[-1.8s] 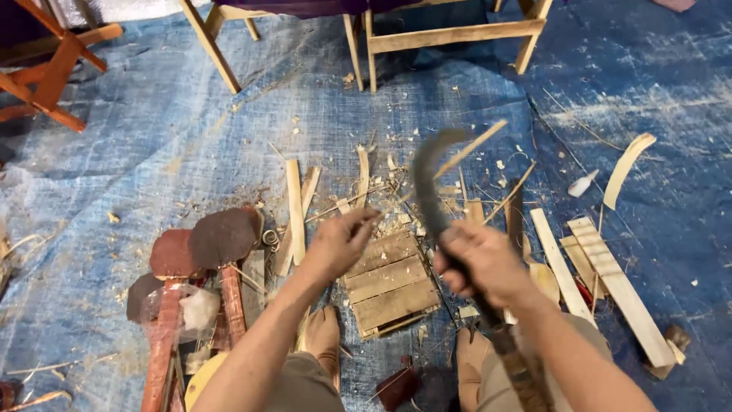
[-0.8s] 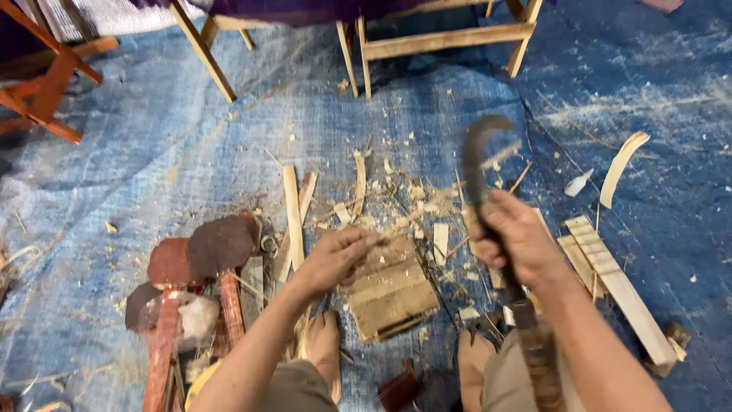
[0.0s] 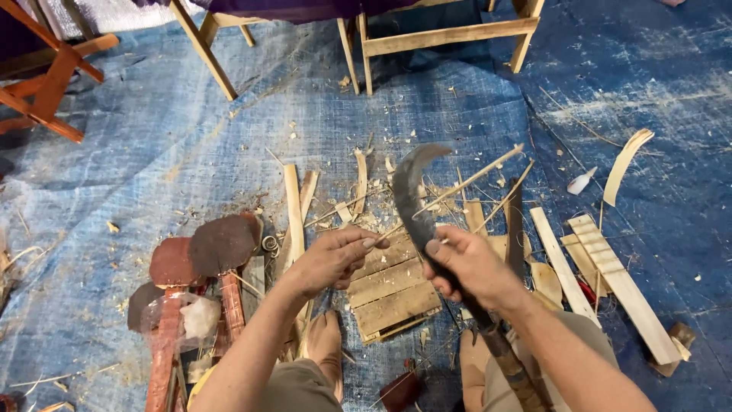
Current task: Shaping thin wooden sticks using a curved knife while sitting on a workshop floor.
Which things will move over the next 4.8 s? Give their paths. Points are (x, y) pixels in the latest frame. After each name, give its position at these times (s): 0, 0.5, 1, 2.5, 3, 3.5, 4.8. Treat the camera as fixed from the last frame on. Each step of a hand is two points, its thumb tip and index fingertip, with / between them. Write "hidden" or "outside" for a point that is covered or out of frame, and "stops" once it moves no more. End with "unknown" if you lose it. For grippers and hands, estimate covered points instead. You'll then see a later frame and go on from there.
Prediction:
curved knife with long wooden handle: (460, 288) (454, 299) (447, 296) (483, 283) (503, 282) (508, 272) (469, 290)
left hand: (369, 241)/(382, 245) (367, 237)/(381, 242) (366, 236)/(378, 236) (396, 232)/(398, 220) (390, 230)/(399, 220) (387, 227)/(397, 220) (385, 230)/(393, 221)
right hand: (431, 241)/(426, 240) (422, 247)/(425, 253) (416, 258)/(422, 259) (440, 225)/(440, 194) (462, 211)/(461, 186) (474, 198)/(467, 179) (430, 236)/(425, 196)

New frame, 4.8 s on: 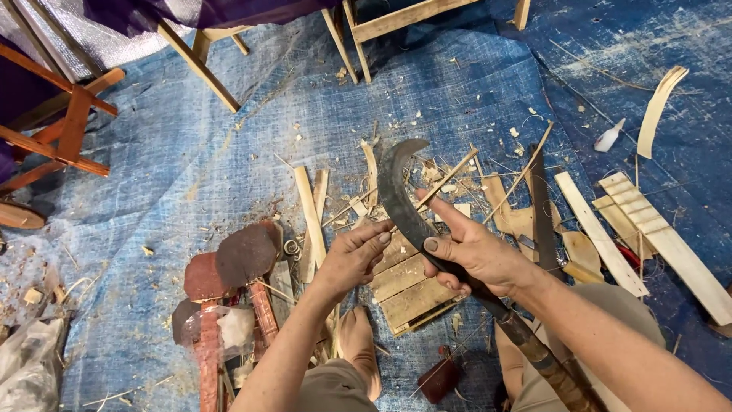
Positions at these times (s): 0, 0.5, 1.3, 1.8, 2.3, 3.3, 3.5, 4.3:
curved knife with long wooden handle: (478, 290) (492, 292) (518, 333) (543, 286) (513, 295) (486, 306) stops
thin wooden stick: (392, 230) (393, 226) (383, 214) (459, 202) (441, 213) (438, 223) stops
left hand: (384, 234)/(393, 222) (379, 237)/(389, 226) (390, 233)/(390, 216) (460, 214)/(458, 199) (447, 225)/(445, 217) (436, 232)/(440, 227) (437, 231)/(443, 223) (438, 228)/(445, 221)
right hand: (428, 238)/(421, 193) (438, 234)/(439, 187) (455, 282)/(417, 146) (495, 216)/(491, 152) (465, 234)/(453, 192) (437, 248)/(432, 232) (434, 249)/(430, 238) (440, 251)/(432, 221)

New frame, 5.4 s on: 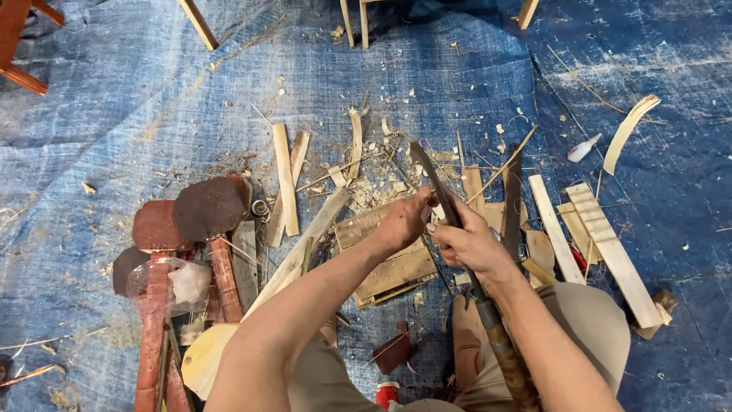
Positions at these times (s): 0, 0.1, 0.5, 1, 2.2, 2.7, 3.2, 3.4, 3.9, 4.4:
left hand: (430, 196)/(435, 186) (432, 206)/(437, 204) (431, 216)/(442, 207) (427, 201)/(440, 197) (418, 209)/(419, 205) (431, 214)/(436, 211) stops

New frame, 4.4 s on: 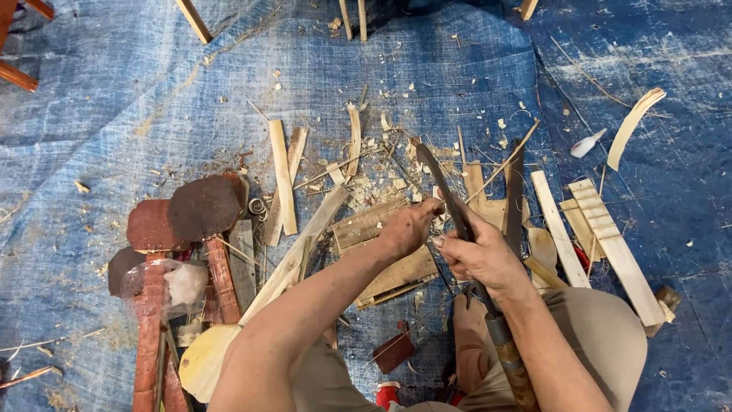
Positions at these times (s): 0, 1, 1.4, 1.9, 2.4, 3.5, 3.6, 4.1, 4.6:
curved knife with long wooden handle: (483, 292) (475, 296) (476, 286) (476, 265) (481, 265) (485, 273) (487, 271) (507, 271) (560, 284)
thin wooden stick: (438, 207) (433, 211) (432, 203) (412, 141) (400, 161) (413, 164) (414, 162) (425, 165) (426, 181)
left hand: (428, 216)/(434, 212) (427, 219)/(435, 208) (433, 217)/(438, 212) (403, 181)/(425, 142) (396, 176)/(400, 165) (404, 177)/(412, 176) (405, 177)/(413, 175) (411, 179)/(420, 177) (413, 196)/(418, 202)
right hand: (438, 241)/(440, 197) (430, 244)/(433, 206) (434, 230)/(447, 190) (421, 191)/(420, 137) (427, 191)/(423, 159) (440, 181)/(434, 147) (440, 181)/(433, 146) (462, 189)/(461, 186) (512, 177)/(523, 208)

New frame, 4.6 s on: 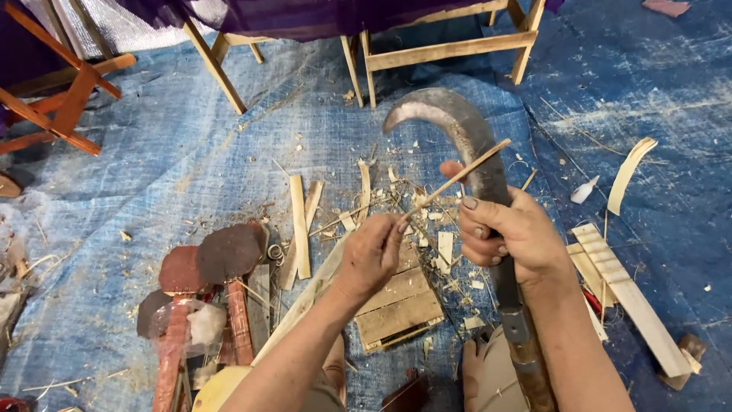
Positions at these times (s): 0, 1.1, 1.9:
curved knife with long wooden handle: (504, 275) (474, 298) (492, 286)
left hand: (401, 224)/(406, 230) (400, 223)/(406, 218) (396, 216)/(403, 214)
right hand: (461, 193)/(471, 215) (426, 222)/(432, 237) (450, 214)/(429, 189)

